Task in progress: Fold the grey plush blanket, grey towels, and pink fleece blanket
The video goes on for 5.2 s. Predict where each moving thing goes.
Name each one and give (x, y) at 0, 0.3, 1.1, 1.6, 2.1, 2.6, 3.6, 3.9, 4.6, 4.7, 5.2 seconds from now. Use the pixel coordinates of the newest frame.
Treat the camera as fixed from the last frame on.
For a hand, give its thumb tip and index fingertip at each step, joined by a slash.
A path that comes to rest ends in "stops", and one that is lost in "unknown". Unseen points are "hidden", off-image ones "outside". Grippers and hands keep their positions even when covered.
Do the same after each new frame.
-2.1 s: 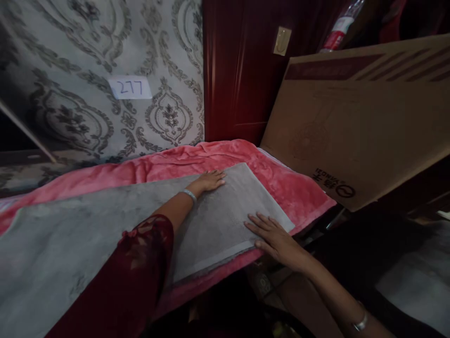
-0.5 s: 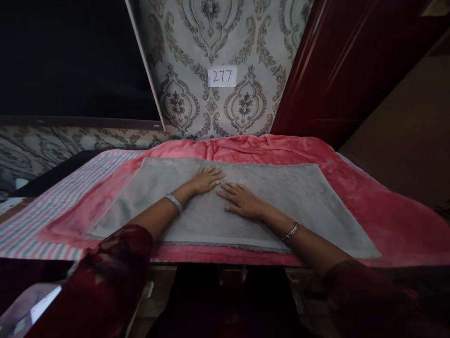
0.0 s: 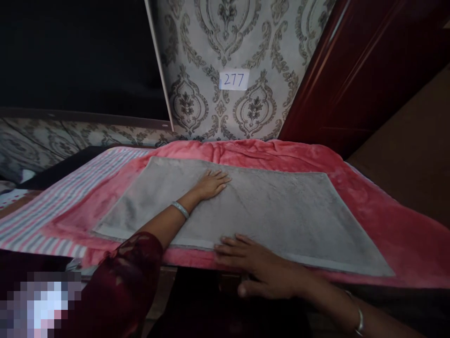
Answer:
grey plush towel: (239, 211) (239, 211) (239, 211) (239, 211) (254, 213) (281, 218) (271, 214) (270, 213) (273, 209) stops
left hand: (225, 186)/(231, 180) (214, 178)/(218, 174) (188, 182)/(193, 176) (140, 191)/(140, 184) (134, 192)/(129, 194) (199, 155)/(206, 147) (216, 165)/(217, 163) (239, 165)/(238, 166) (257, 166)/(254, 168) stops
right hand: (235, 295)/(213, 257) (217, 233)/(206, 213) (180, 299)/(164, 258) (225, 223)/(217, 212) (222, 225)/(214, 212) (247, 187)/(236, 181) (270, 205)/(266, 188) (270, 210)/(268, 191) (272, 219)/(272, 197) (274, 226)/(273, 200) (282, 222)/(272, 209)

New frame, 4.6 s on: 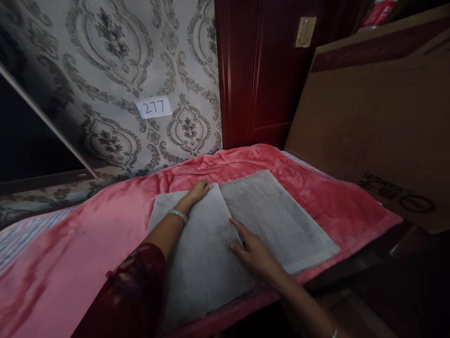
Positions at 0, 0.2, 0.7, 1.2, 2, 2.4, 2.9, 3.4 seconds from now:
left hand: (211, 187)/(209, 189) (214, 185)/(212, 188) (213, 188)/(211, 189) (174, 196)/(171, 199) unknown
right hand: (232, 247)/(228, 219) (234, 255)/(229, 223) (241, 247)/(230, 233) (204, 203)/(204, 192) (205, 196)/(207, 187) (181, 198)/(180, 191) (157, 201)/(161, 203) (163, 202)/(163, 193)

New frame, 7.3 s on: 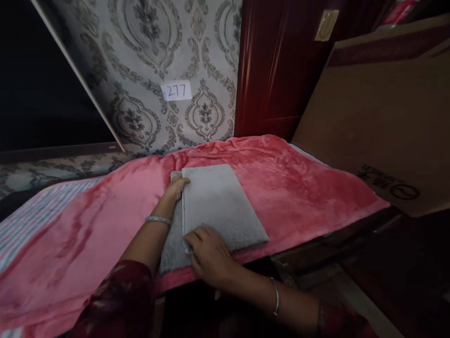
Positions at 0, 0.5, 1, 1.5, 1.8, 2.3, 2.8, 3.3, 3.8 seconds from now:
left hand: (192, 178)/(192, 176) (191, 180)/(191, 176) (190, 182)/(192, 175) (185, 183)/(180, 168) (204, 186)/(208, 176) (204, 183)/(202, 174) (227, 191)/(233, 182) (218, 176)/(219, 169) (208, 191)/(212, 180)
right hand: (194, 255)/(184, 246) (188, 260)/(185, 256) (214, 240)/(205, 218) (194, 245)/(184, 223) (194, 245)/(183, 224) (197, 254)/(183, 233) (211, 239)/(198, 220) (212, 242)/(197, 221) (205, 249)/(192, 228)

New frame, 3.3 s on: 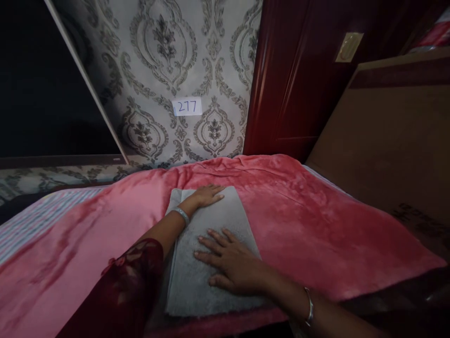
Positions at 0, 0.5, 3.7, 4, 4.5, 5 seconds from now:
left hand: (224, 197)/(225, 188) (209, 216)/(216, 202) (196, 218)/(198, 204) (199, 218)/(201, 203) (206, 218)/(206, 201) (172, 202)/(173, 195)
right hand: (207, 289)/(193, 255) (198, 299)/(185, 264) (190, 269)/(183, 244) (220, 221)/(219, 205) (220, 205)/(221, 194) (234, 197)/(239, 185)

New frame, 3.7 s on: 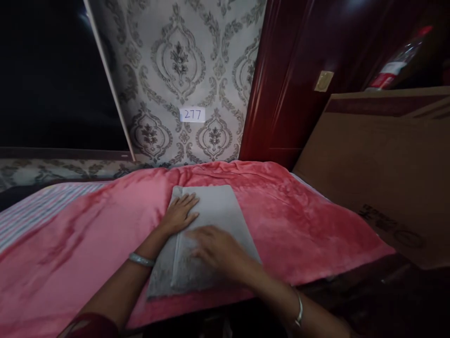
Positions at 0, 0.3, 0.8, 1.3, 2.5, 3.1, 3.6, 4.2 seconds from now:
grey plush towel: (204, 233) (204, 233) (204, 233) (208, 232) (208, 222) (215, 227) (218, 234) (219, 235)
left hand: (196, 213)/(198, 200) (199, 212)/(201, 200) (206, 213)/(205, 199) (175, 197)/(175, 192) (187, 191)/(183, 190) (174, 238)/(177, 229) (177, 242)/(174, 228) (183, 237)/(178, 219)
right hand: (195, 248)/(188, 229) (218, 215)/(217, 202) (217, 203)/(218, 193) (230, 195)/(235, 187) (230, 190)/(230, 182) (263, 244)/(254, 240) (259, 242)/(256, 225) (261, 286)/(254, 256)

